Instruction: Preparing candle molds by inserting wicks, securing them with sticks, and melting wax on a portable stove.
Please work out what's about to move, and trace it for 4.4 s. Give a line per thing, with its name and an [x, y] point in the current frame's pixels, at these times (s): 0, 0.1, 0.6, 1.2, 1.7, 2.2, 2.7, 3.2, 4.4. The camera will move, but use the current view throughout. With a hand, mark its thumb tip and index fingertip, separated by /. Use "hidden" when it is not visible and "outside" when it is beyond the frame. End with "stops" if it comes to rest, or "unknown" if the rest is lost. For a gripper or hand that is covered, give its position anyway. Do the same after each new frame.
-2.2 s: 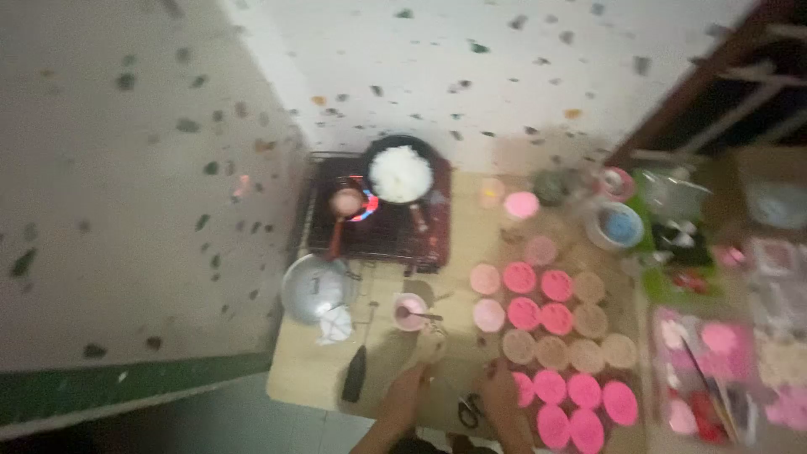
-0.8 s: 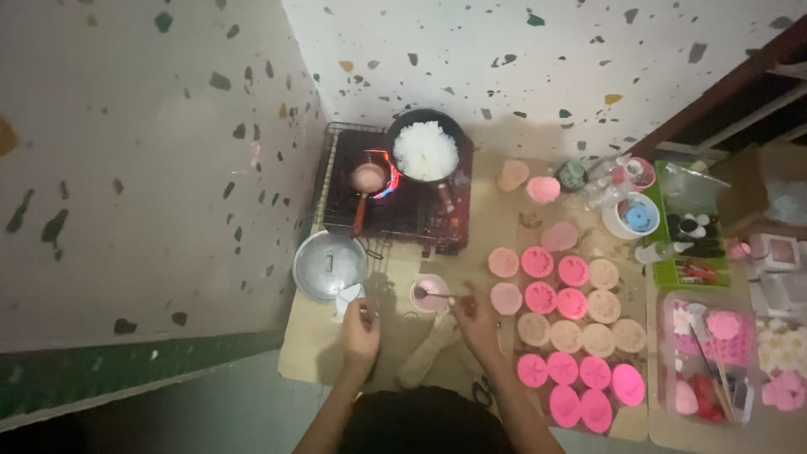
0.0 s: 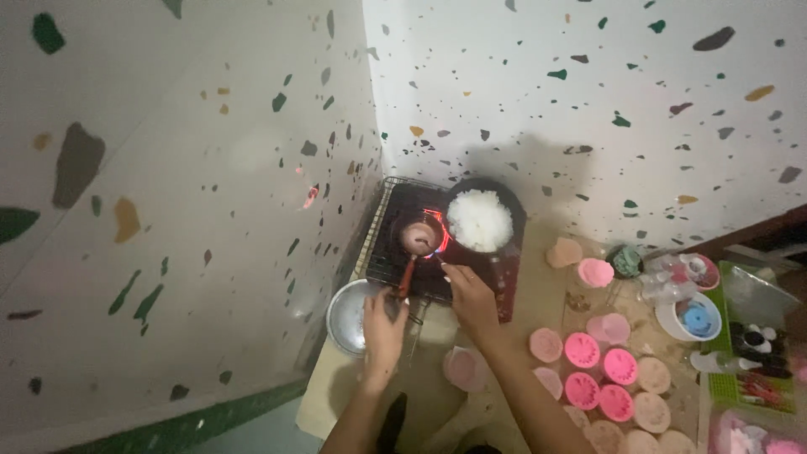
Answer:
left hand: [403, 303]/[388, 288] [404, 303]/[391, 290] [400, 302]/[392, 293] [395, 304]/[387, 296] [392, 309]/[383, 297] [390, 309]/[384, 298] [385, 309]/[379, 298] [381, 312]/[376, 299] [375, 321]/[368, 308]
right hand: [453, 278]/[446, 264] [452, 275]/[445, 261] [453, 255]/[451, 241] [456, 254]/[453, 246] [447, 255]/[444, 242] [453, 261]/[454, 246] [442, 267]/[443, 253] [451, 262]/[450, 249] [440, 266]/[438, 253]

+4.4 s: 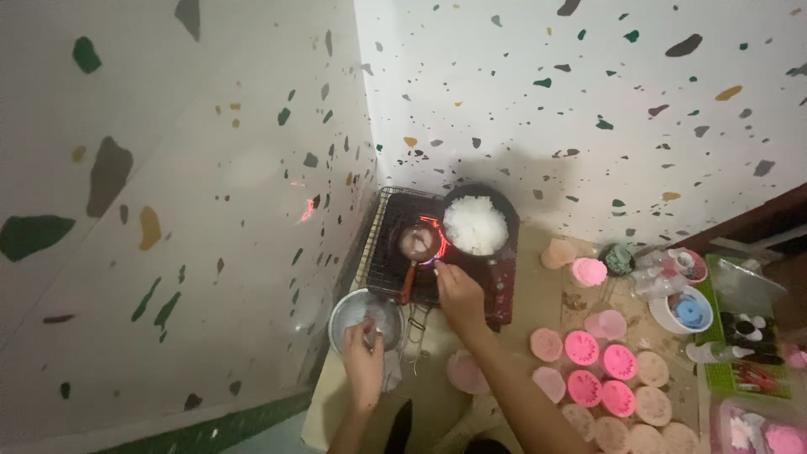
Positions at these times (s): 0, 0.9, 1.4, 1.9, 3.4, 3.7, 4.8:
metal spoon: [427, 251] [472, 349] [494, 396] [514, 400] stops
pale pink silicone mold: [549, 383] [549, 383] [549, 383] [549, 383] outside outside outside
left hand: [378, 333]/[371, 321] [373, 429]/[369, 420] unknown
right hand: [439, 275]/[438, 263] [564, 332]/[551, 333] [513, 413]/[513, 392] [547, 445]/[552, 441] outside outside outside

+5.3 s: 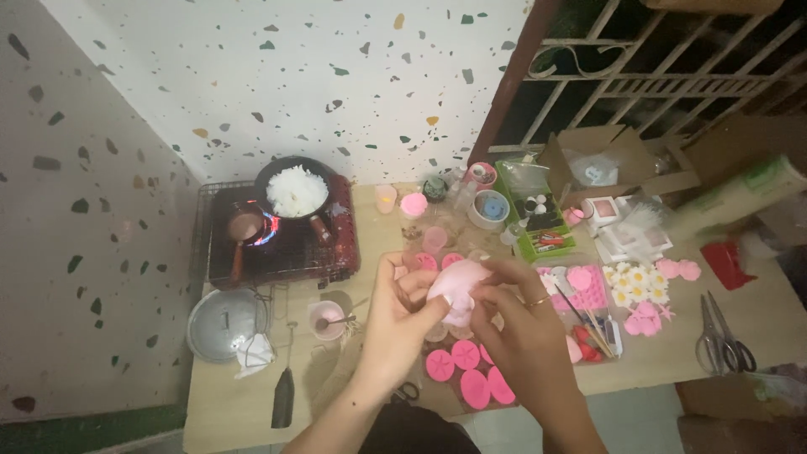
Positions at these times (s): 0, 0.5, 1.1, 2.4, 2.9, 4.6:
pale pink silicone mold: [459, 290] [462, 294] [465, 293] [467, 298] [466, 291] [402, 302]
left hand: [446, 301]/[425, 264] [447, 307]/[420, 269] [453, 311]/[425, 273] [448, 305]/[426, 271] [452, 301]/[442, 278] outside/[346, 439]
right hand: [473, 310]/[477, 293] [476, 312]/[478, 293] [475, 314]/[478, 298] [479, 316]/[479, 292] [475, 305]/[474, 289] [404, 283]/[412, 286]

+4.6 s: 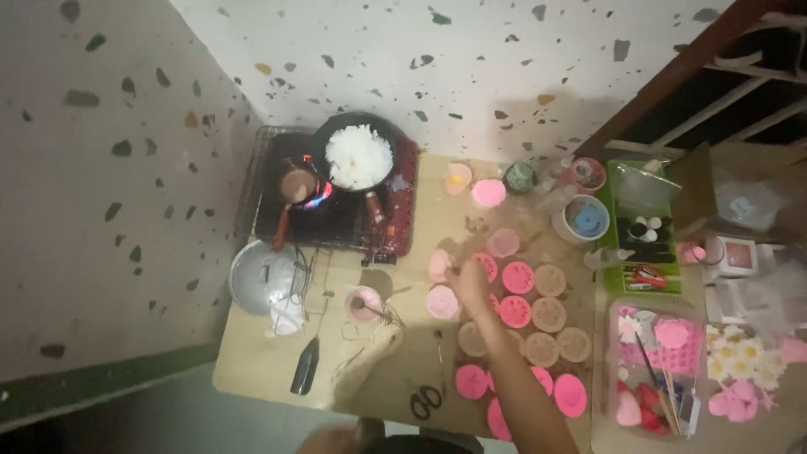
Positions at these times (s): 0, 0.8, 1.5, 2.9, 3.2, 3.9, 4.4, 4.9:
peach pink silicone mold: [440, 266] [401, 314] [498, 299] [504, 335] [510, 337] [516, 345] [515, 348] [518, 326]
thin metal needle tool: [440, 352] [442, 320] [553, 337] hidden hidden hidden hidden hidden
left hand: [352, 445]/[357, 422] [386, 317]/[387, 304] [474, 296]/[480, 271] [493, 325]/[486, 283] [496, 328]/[479, 281] [504, 338]/[476, 283] [499, 342]/[474, 282] [492, 306]/[502, 288]
right hand: [451, 270]/[459, 275] [436, 325]/[438, 317] [561, 347]/[564, 325] [539, 353]/[566, 329] [537, 353]/[576, 341] [529, 365]/[566, 344] [519, 361]/[546, 365] [535, 347]/[541, 321]

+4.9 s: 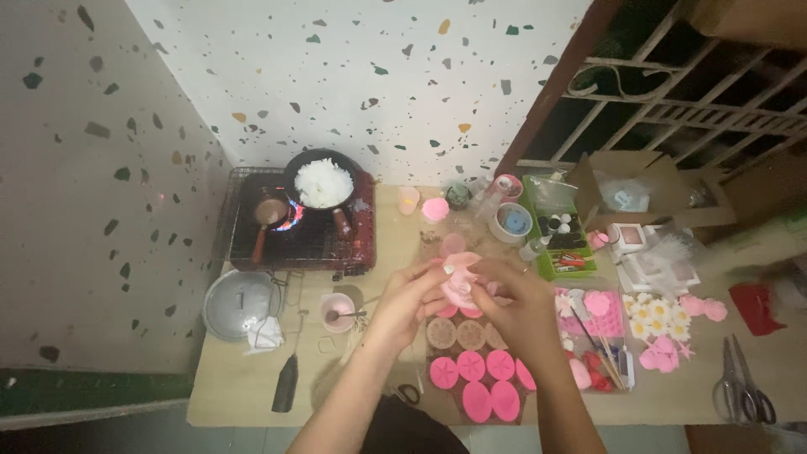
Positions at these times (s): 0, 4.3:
peach pink silicone mold: [462, 280] [406, 272]
left hand: [441, 270]/[448, 262] outside
right hand: [474, 287]/[475, 266] [439, 268]/[443, 276]

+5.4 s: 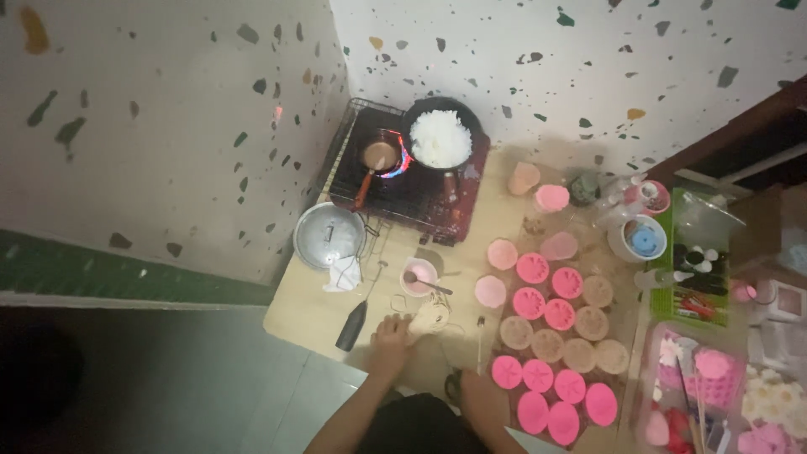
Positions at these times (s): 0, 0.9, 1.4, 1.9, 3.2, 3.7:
small saucepan with wooden handle: [378, 158] [378, 158] [378, 158] [373, 147] [326, 149] [313, 155]
black pan of white wax: [441, 136] [441, 136] [441, 136] [441, 136] [398, 133] [379, 131]
small black-handled scissors: [454, 381] [535, 436] hidden hidden hidden hidden
left hand: [416, 345]/[408, 315] [495, 366]/[495, 360] [467, 343]/[465, 342] [354, 199]/[335, 198] [314, 193]/[313, 195] [300, 202]/[301, 206]
right hand: [453, 384]/[463, 379] [536, 447]/[532, 449] [490, 390]/[493, 380] unknown

